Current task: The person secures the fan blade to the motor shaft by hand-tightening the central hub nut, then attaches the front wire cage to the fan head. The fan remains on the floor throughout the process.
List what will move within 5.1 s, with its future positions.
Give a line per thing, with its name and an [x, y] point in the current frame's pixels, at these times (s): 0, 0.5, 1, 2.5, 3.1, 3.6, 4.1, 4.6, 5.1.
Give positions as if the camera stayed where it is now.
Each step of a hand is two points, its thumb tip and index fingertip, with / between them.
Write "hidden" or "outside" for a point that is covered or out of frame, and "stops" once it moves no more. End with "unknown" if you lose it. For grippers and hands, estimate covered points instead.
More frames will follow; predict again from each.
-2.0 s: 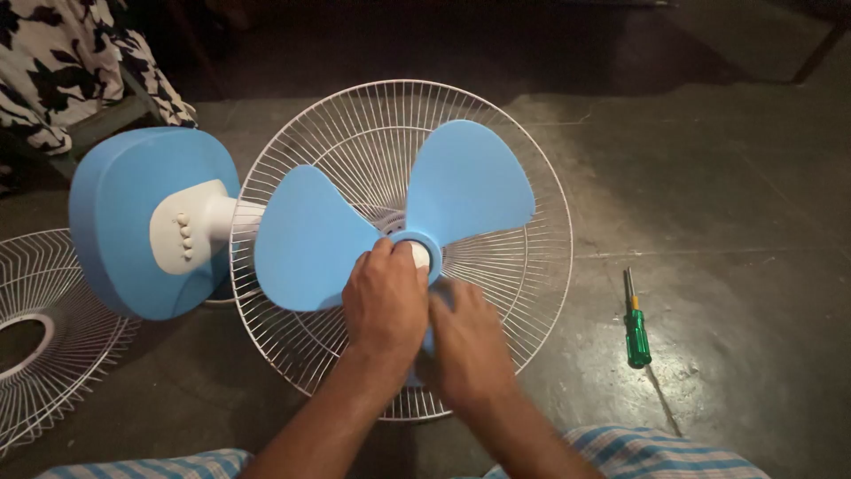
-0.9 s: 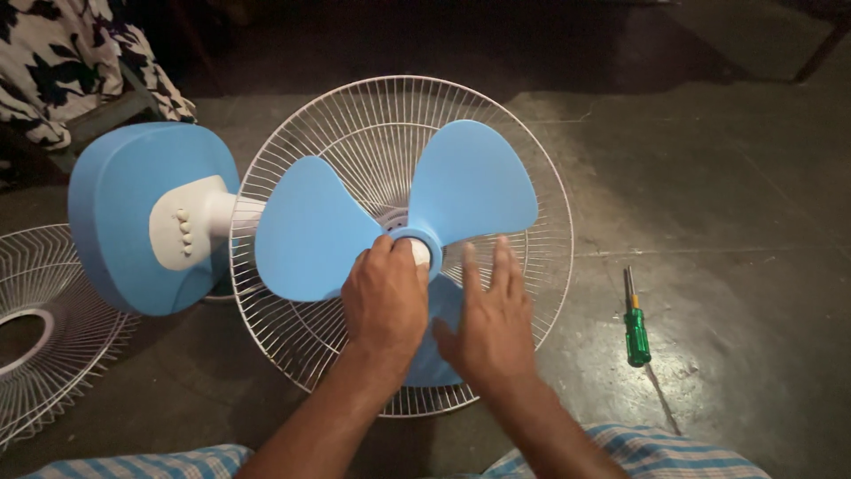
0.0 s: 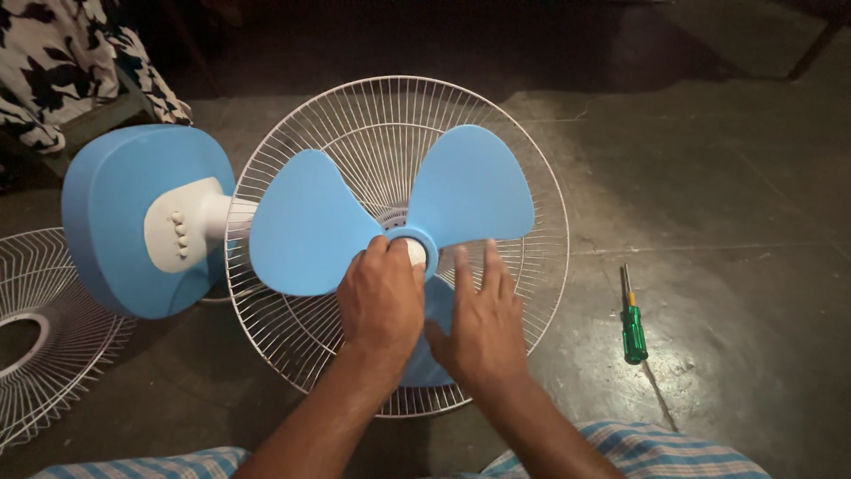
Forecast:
right hand: [433, 331]/[463, 250] [396, 382]/[405, 325] [431, 332]/[470, 248] [375, 396]/[395, 329] [442, 329]/[458, 219] [353, 419]/[391, 332] [454, 330]/[443, 231] [396, 376]/[427, 292] [387, 397]/[393, 364]

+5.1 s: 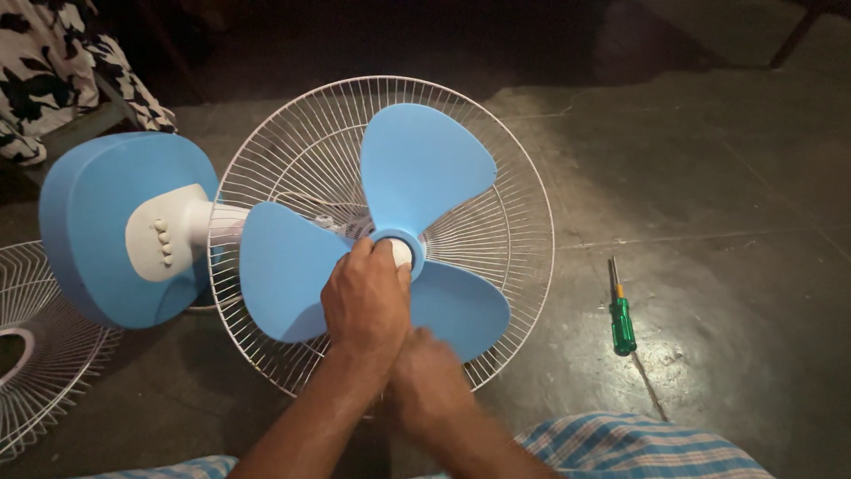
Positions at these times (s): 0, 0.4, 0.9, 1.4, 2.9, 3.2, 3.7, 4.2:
right hand: [376, 395]/[382, 362] [425, 351]/[420, 236] [349, 379]/[372, 289] [426, 310]/[445, 221] [426, 356]/[434, 242] [405, 367]/[428, 283] [360, 426]/[372, 364] [451, 344]/[441, 236]

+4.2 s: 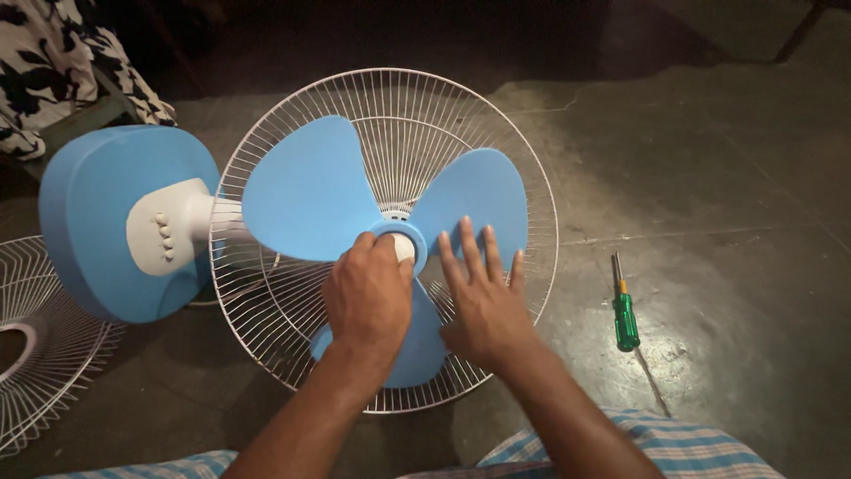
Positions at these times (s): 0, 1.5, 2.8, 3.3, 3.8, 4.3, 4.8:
right hand: [452, 340]/[442, 231] [394, 350]/[443, 257] [437, 323]/[471, 225] [382, 388]/[424, 298] [431, 327]/[463, 233] [381, 376]/[382, 328] [364, 369]/[379, 337]

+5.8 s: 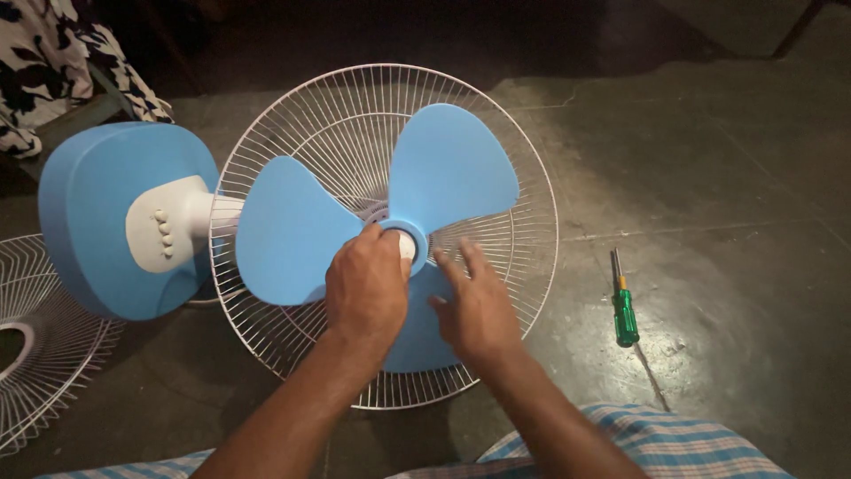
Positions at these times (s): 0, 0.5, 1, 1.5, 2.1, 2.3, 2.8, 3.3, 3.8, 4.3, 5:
right hand: [434, 301]/[440, 248] [367, 368]/[373, 317] [427, 315]/[465, 237] [392, 347]/[401, 309] [366, 401]/[384, 306] [363, 393]/[368, 333] [394, 375]/[449, 284] [414, 321]/[433, 265] [389, 401]/[428, 299] [417, 316]/[440, 238] [380, 374]/[384, 338]

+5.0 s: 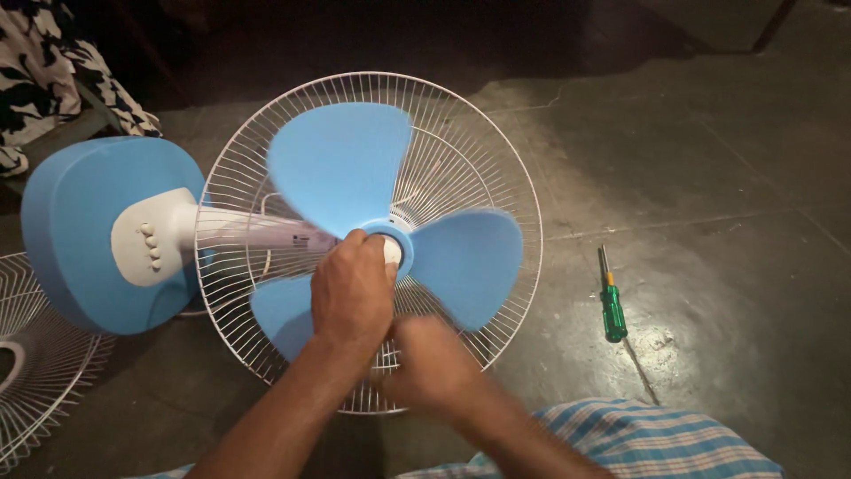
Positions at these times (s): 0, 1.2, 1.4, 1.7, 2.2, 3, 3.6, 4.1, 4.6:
left hand: [393, 266]/[381, 255] [393, 260]/[383, 255] [396, 265]/[384, 256] [395, 263]/[383, 254] [397, 263]/[384, 255] [396, 263]/[382, 254] [397, 262]/[385, 255] [392, 266]/[380, 257] [365, 281]/[357, 246]
right hand: [370, 379]/[374, 343] [415, 304]/[429, 237] [424, 327]/[447, 220] [384, 393]/[424, 288] [416, 322]/[435, 234] [369, 435]/[402, 326] [421, 342]/[452, 245] [371, 377]/[382, 308] [412, 292]/[376, 243]

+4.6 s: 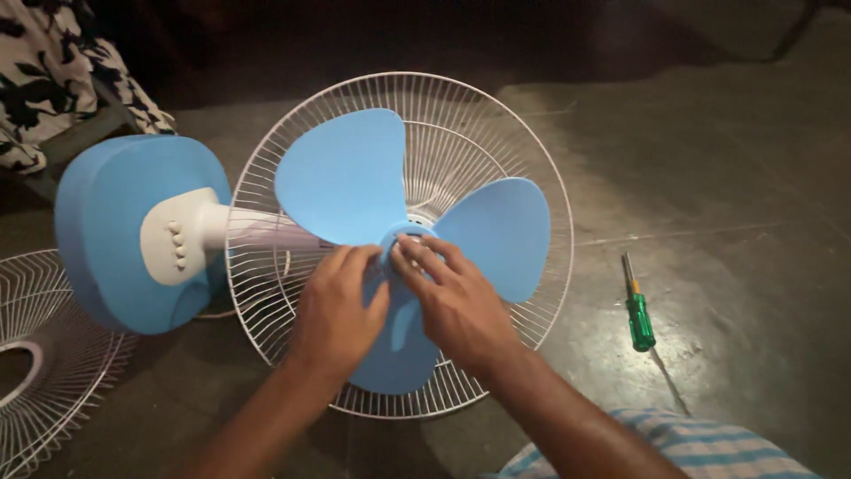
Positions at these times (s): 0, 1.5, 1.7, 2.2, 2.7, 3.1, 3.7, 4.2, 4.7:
left hand: [384, 286]/[376, 250] [402, 336]/[392, 322] [404, 332]/[391, 317] [404, 334]/[391, 322] [398, 335]/[394, 318] [402, 330]/[396, 319] [403, 332]/[394, 325] [407, 331]/[391, 318] [438, 276]/[427, 247]
right hand: [432, 298]/[397, 247] [412, 268]/[419, 267] [421, 240]/[435, 269] [397, 256]/[422, 255] [421, 283]/[401, 273] [413, 253]/[422, 257] [424, 283]/[408, 271] [428, 232]/[441, 259] [430, 245]/[416, 184]

